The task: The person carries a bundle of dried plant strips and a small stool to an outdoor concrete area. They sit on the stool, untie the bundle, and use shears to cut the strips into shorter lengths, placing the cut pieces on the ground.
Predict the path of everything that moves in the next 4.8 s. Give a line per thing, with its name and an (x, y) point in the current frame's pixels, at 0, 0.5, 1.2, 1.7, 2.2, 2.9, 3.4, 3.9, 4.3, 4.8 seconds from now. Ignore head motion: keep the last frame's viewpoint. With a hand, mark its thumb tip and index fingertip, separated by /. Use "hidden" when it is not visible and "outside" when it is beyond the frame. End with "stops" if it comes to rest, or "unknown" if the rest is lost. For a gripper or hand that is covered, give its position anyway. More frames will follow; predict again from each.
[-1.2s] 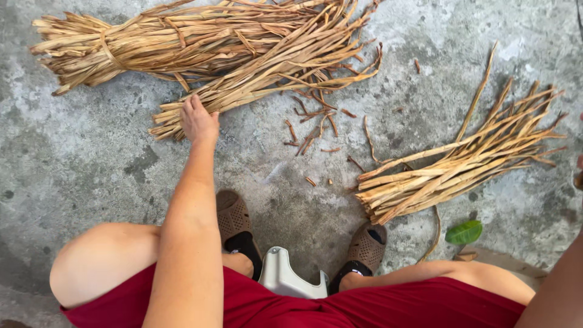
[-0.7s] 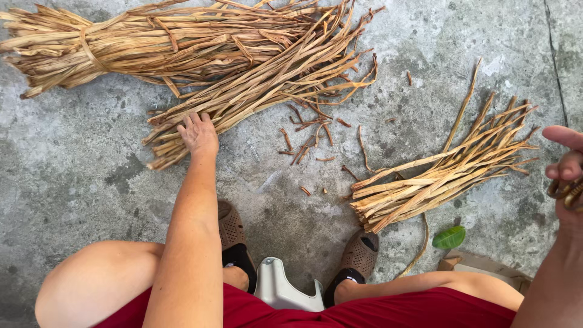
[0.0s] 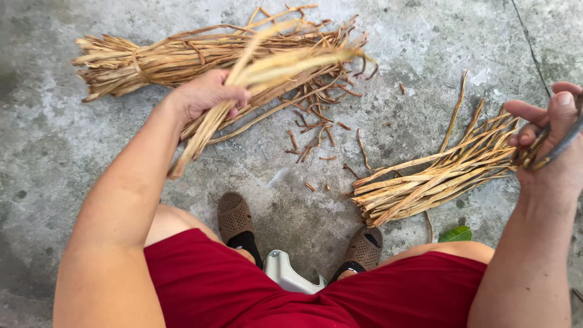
large metal shears: (556, 141) (517, 105) (436, 141) (353, 144) (432, 96) (446, 114) (456, 111) (442, 113) (390, 141) (382, 147)
handful of dried plant strips: (239, 87) (267, 106) (299, 94) (299, 94) (349, 121) (328, 144) (318, 141) (312, 152) (283, 135) (284, 140)
left hand: (251, 97)/(251, 89) (266, 76)/(274, 86) (309, 72)/(310, 75) (280, 58)/(295, 70) (344, 116)/(350, 149) (340, 133)/(356, 148) (338, 144)/(345, 146) (329, 153)/(340, 152) (304, 137)/(309, 140) (304, 143)/(299, 144)
right hand: (564, 106)/(558, 98) (481, 106)/(489, 101) (368, 145)/(404, 118) (319, 153)/(366, 97) (365, 119)/(384, 99) (384, 125)/(419, 105) (411, 126)/(433, 96) (400, 135)/(419, 98) (366, 178)/(380, 127) (357, 182)/(372, 134)

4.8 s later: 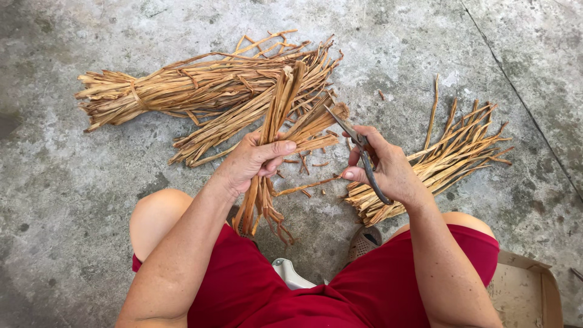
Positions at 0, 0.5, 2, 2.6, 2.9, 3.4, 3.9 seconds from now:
large metal shears: (360, 142) (370, 140) (346, 141) (389, 118) (351, 118) (439, 127) (374, 193)
handful of dried plant strips: (272, 144) (271, 145) (298, 157) (291, 139) (316, 161) (351, 152) (267, 139)
left hand: (291, 145)/(287, 147) (290, 146)/(287, 148) (319, 162)/(308, 147) (310, 147)/(306, 141) (329, 170)/(323, 141) (315, 158)/(351, 168) (236, 83)/(244, 76)
right hand: (341, 175)/(350, 132) (350, 157)/(352, 147) (331, 153)/(350, 131) (354, 132)/(372, 104) (315, 150)/(332, 116) (360, 150)/(397, 123) (320, 216)/(336, 194)

